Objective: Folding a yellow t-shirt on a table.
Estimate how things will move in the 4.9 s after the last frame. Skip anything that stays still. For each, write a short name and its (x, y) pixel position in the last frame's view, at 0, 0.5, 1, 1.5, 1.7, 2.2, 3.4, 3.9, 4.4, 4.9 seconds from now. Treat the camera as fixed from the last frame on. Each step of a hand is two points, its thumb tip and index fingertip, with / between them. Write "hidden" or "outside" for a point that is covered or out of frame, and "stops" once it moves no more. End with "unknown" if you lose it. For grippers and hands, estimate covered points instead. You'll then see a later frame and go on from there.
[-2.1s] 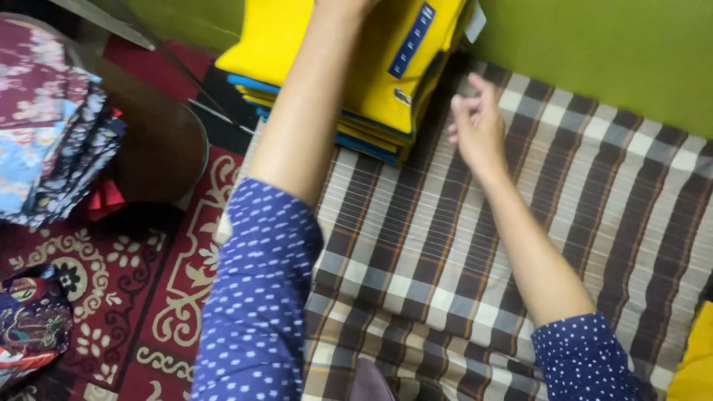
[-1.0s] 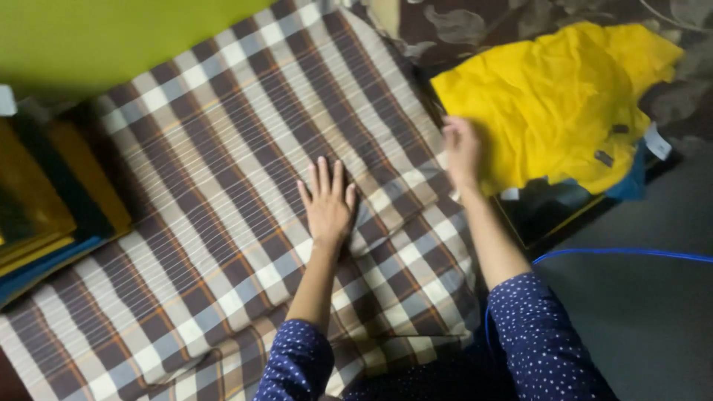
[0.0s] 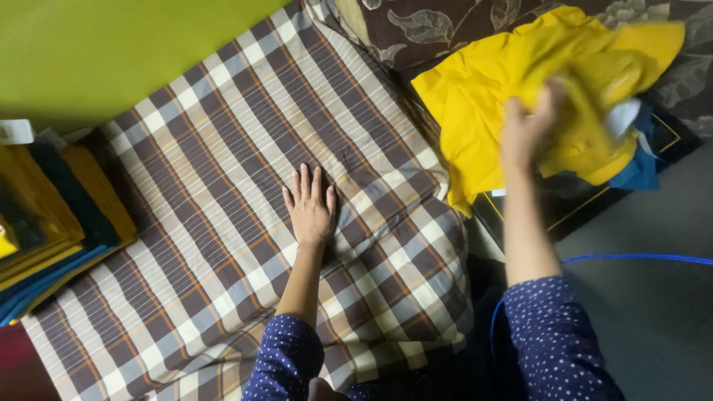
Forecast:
yellow t-shirt: (546, 100) (377, 174) (369, 177) (335, 185) (320, 177) (279, 109) (285, 151) (290, 167) (294, 171) (302, 199)
left hand: (332, 188)/(318, 168) (335, 243)/(329, 238) (348, 197)/(347, 192) (157, 182)/(174, 193) (159, 169)/(156, 165) (256, 132)/(247, 113) (198, 278)/(205, 264) (300, 212)/(279, 189) (174, 256)/(162, 270) (147, 307)/(145, 316)
right hand: (514, 101)/(535, 81) (288, 249)/(278, 234) (451, 139)/(452, 131) (393, 145)/(392, 118) (379, 111)/(381, 104) (287, 102)/(280, 85) (426, 185)/(430, 181) (328, 189)/(322, 161) (445, 179)/(457, 175) (476, 189)/(482, 185)

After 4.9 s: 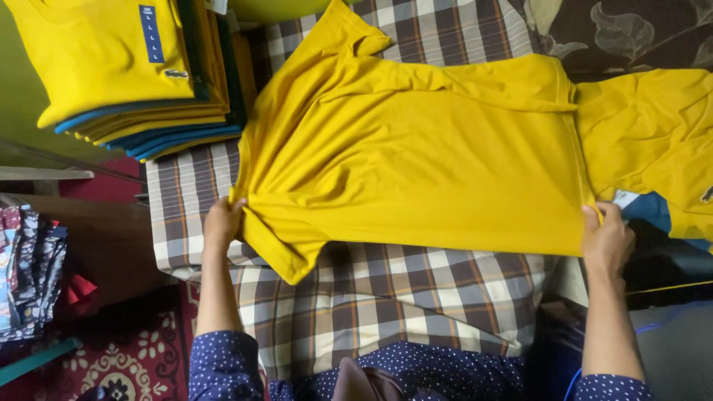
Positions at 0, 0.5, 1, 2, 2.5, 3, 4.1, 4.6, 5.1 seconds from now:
yellow t-shirt: (407, 156) (405, 158) (409, 151) (420, 138) (420, 129) (424, 133) (410, 126) (414, 126) (419, 125)
left hand: (245, 197)/(237, 205) (412, 186)/(402, 157) (374, 104)/(360, 86) (441, 110)/(438, 79) (320, 71)/(297, 56) (314, 78)/(295, 63) (253, 152)/(242, 154) (327, 91)/(305, 75) (330, 66)/(310, 50)
right hand: (588, 208)/(596, 207) (444, 177)/(453, 147) (478, 100)/(492, 97) (475, 40)/(491, 19) (465, 39)/(482, 16) (364, 83)/(368, 52) (435, 60)/(447, 35) (437, 53)/(453, 31) (401, 57)/(411, 33)

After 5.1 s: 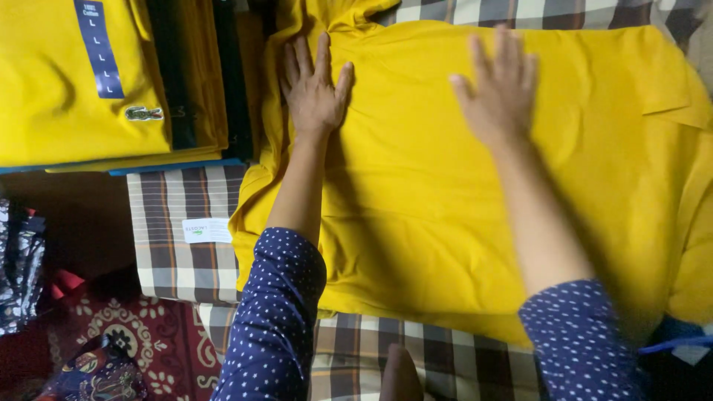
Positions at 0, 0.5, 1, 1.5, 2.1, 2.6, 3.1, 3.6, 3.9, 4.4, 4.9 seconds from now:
yellow t-shirt: (457, 173) (451, 170) (445, 194) (446, 175) (444, 185) (449, 189) (434, 196) (439, 188) (429, 191) (435, 202) (445, 177)
left hand: (349, 66)/(325, 34) (517, 254)/(522, 213) (260, 205)/(218, 203) (225, 197)/(213, 201) (487, 184)/(480, 141) (471, 94)/(456, 53) (333, 209)/(307, 177) (301, 268)/(281, 241) (288, 301)/(267, 267) (259, 291)/(262, 284) (206, 189)/(219, 175)
right hand: (452, 78)/(474, 37) (549, 112)/(582, 78) (393, 179)/(403, 145) (446, 235)/(463, 201) (515, 168)/(541, 131) (535, 71)/(565, 30) (447, 182)/(466, 145) (348, 263)/(348, 232) (534, 282)/(559, 253) (589, 342)/(594, 320) outside/(700, 209)

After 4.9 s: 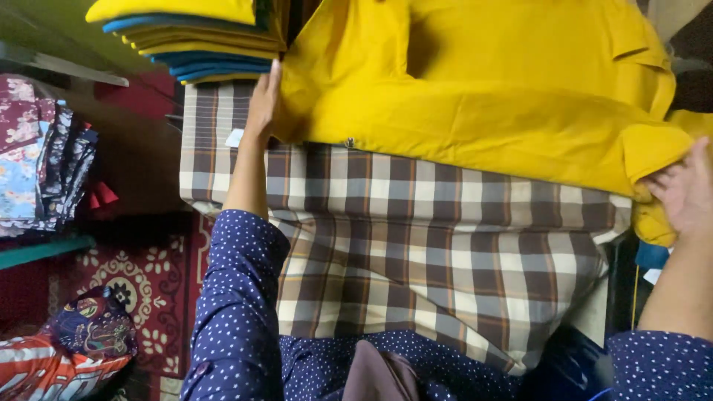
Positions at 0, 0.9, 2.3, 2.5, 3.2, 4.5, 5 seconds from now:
yellow t-shirt: (468, 84) (476, 95) (462, 122) (466, 117) (459, 115) (449, 119) (450, 130)
left hand: (277, 66)/(277, 79) (287, 118)/(275, 137) (445, 186)/(431, 150) (517, 205)/(515, 164) (313, 160)/(287, 142) (305, 161)/(281, 141) (306, 157)/(278, 140)
right hand: (699, 142)/(670, 138) (659, 169)/(662, 172) (611, 183)/(645, 161) (610, 169)/(650, 150) (602, 164)/(634, 142) (511, 178)/(530, 148) (370, 186)/(368, 156)

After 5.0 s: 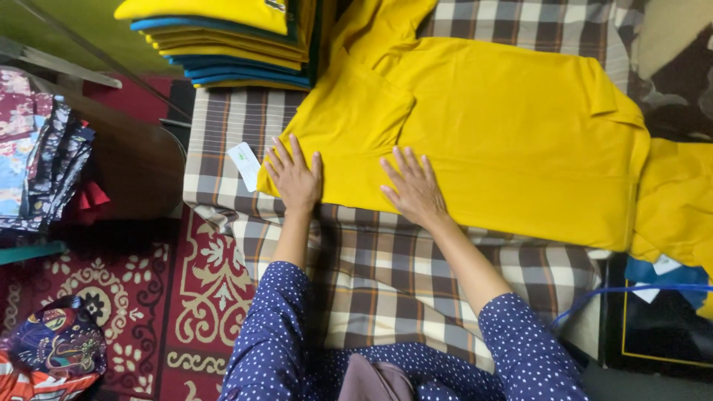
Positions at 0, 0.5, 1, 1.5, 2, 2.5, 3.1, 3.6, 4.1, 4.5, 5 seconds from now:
yellow t-shirt: (462, 139) (453, 135) (462, 135) (446, 141) (445, 132) (447, 133) (449, 131) (460, 135) (462, 134) (473, 137) (469, 125)
left hand: (319, 154)/(292, 135) (350, 156)/(352, 140) (305, 118)/(304, 123) (351, 154)/(339, 127) (290, 97)/(285, 98) (289, 114)/(284, 118) (345, 152)/(339, 126) (319, 154)/(294, 133) (487, 210)/(484, 172) (494, 152)/(489, 118) (486, 71)/(478, 42)
right hand: (382, 186)/(382, 158) (380, 122)/(385, 111) (393, 160)/(408, 146) (363, 173)/(363, 145) (362, 174)/(361, 144) (363, 171)/(362, 144) (355, 176)/(348, 150) (352, 203)/(342, 178) (577, 199)/(603, 177) (561, 165)/(582, 140) (576, 74)/(601, 50)

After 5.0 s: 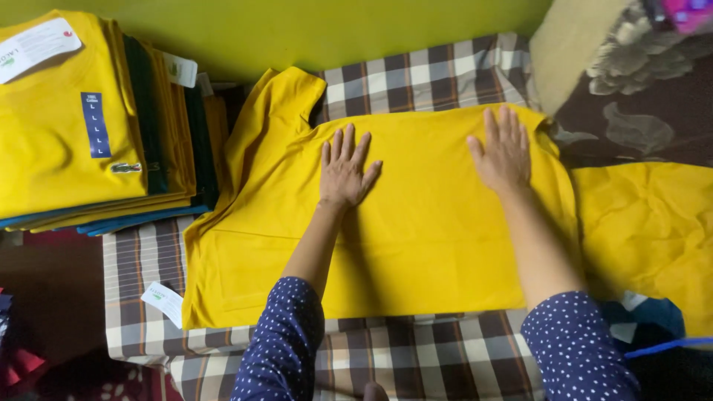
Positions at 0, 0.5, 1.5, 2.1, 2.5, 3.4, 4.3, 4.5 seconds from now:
yellow t-shirt: (384, 212) (383, 218) (387, 217) (380, 221) (385, 229) (386, 254) (406, 236) (398, 242)
left hand: (380, 162)/(368, 133) (375, 144)/(362, 116) (363, 132)/(349, 108) (354, 137)/(346, 130) (338, 151)/(329, 145) (410, 237)/(406, 211) (292, 292)/(268, 276) (215, 287)/(194, 291)
right hand: (471, 140)/(489, 112) (459, 129)/(472, 102) (494, 128)/(494, 109) (520, 182)/(536, 160) (542, 184)/(553, 181) (455, 226)/(456, 207) (567, 245)/(587, 249) (571, 244)/(584, 267)

